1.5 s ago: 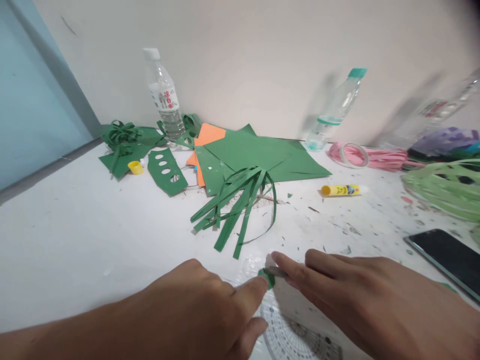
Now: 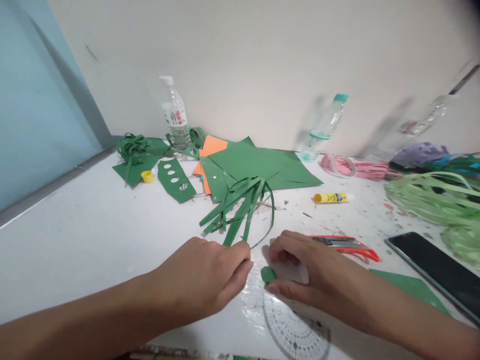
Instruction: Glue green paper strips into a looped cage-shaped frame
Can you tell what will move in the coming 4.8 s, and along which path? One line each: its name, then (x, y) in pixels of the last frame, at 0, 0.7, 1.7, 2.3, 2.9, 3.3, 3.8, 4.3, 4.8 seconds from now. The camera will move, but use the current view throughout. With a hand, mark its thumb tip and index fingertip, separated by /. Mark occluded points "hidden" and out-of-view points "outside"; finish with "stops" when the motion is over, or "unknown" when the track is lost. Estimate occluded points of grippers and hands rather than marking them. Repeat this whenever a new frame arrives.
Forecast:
small green paper ring: (268, 274) (248, 244) (255, 245) (257, 246) (255, 253) stops
left hand: (243, 264)/(236, 274) (245, 241)/(242, 248) (255, 244)/(248, 251) (255, 247)/(248, 252) (256, 252)/(249, 255) (265, 249)/(249, 255) (254, 253)/(243, 255) (257, 255)/(244, 257) (257, 250)/(248, 259)
right hand: (275, 281)/(278, 273) (249, 248)/(250, 246) (252, 246)/(263, 250) (253, 250)/(261, 253) (245, 263)/(258, 261) (249, 260)/(259, 261) (248, 265)/(255, 257) (249, 258)/(259, 260) (252, 252)/(260, 256)

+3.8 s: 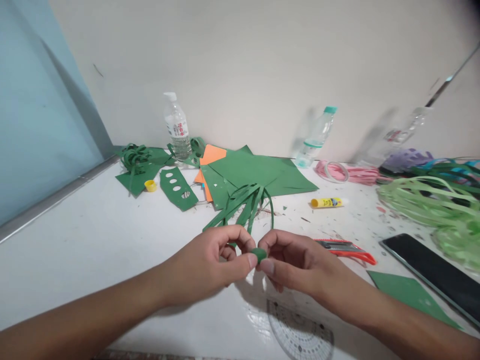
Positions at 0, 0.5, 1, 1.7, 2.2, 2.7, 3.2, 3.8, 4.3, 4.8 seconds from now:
small green paper ring: (259, 255) (258, 257) (260, 254) (260, 252) (259, 256) (261, 254) (259, 255) (258, 244) (262, 247) (259, 250)
left hand: (260, 256)/(249, 259) (262, 258)/(251, 261) (263, 253)/(254, 263) (262, 253)/(254, 256) (260, 256)/(252, 262) (262, 257)/(252, 261) (260, 258)/(252, 262) (265, 244)/(250, 252) (259, 243)/(250, 252) (258, 255)/(248, 258)
right hand: (255, 268)/(260, 261) (256, 260)/(265, 263) (258, 255)/(265, 259) (257, 255)/(263, 256) (258, 264)/(264, 269) (259, 256)/(264, 261) (256, 256)/(264, 263) (267, 233)/(274, 253) (261, 250)/(270, 259) (256, 257)/(270, 262)

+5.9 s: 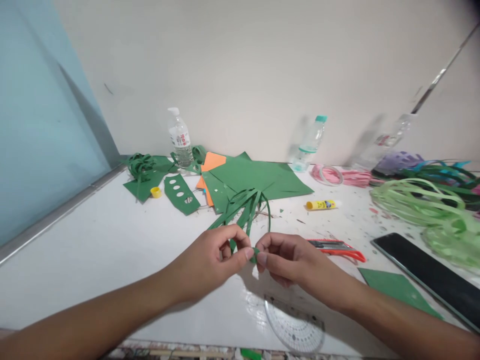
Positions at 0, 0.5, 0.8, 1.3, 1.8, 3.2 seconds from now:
small green paper ring: (254, 255) (253, 246) (253, 248) (245, 260) (241, 262) (233, 275)
red utility knife: (334, 248) (334, 248) (334, 248) (311, 249) (316, 240) (281, 261)
left hand: (252, 252)/(246, 255) (251, 243)/(244, 255) (251, 239)/(246, 256) (243, 255)/(239, 266) (233, 272)/(245, 261) (221, 317)/(236, 288)
right hand: (252, 257)/(257, 261) (252, 256)/(261, 256) (253, 255)/(261, 259) (290, 235)/(294, 236) (300, 241)/(307, 239) (273, 267)/(256, 263)

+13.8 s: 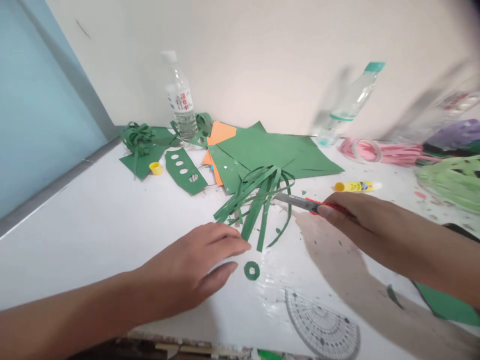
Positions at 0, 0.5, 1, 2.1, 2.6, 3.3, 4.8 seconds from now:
small green paper ring: (252, 270) (254, 279) (269, 236) (281, 234) (282, 244) stops
red utility knife: (321, 208) (337, 206) stops
left hand: (230, 265)/(250, 255) (248, 271)/(254, 277) (267, 240)/(262, 229) (278, 240)/(270, 245) (274, 247)/(268, 252) (275, 247)/(268, 253) (276, 246)/(269, 249)
right hand: (319, 208)/(337, 227) (314, 217)/(295, 202) (274, 248)/(275, 235) (274, 238)/(280, 243) (278, 254)/(282, 250) (280, 261)/(284, 251) (276, 256)/(283, 252)

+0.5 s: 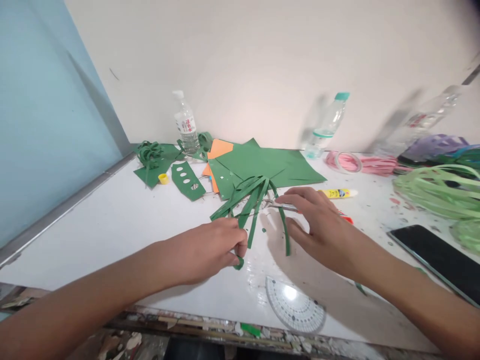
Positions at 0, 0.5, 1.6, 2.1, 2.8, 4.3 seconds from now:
small green paper ring: (239, 263) (247, 227) (258, 227) (259, 235) stops
left hand: (234, 257)/(239, 262) (245, 229)/(243, 222) (255, 231)/(251, 236) (254, 237)/(249, 242) stops
right hand: (288, 215)/(275, 204) (249, 234)/(253, 228) (252, 229)/(258, 234) (256, 242)/(259, 239) stops

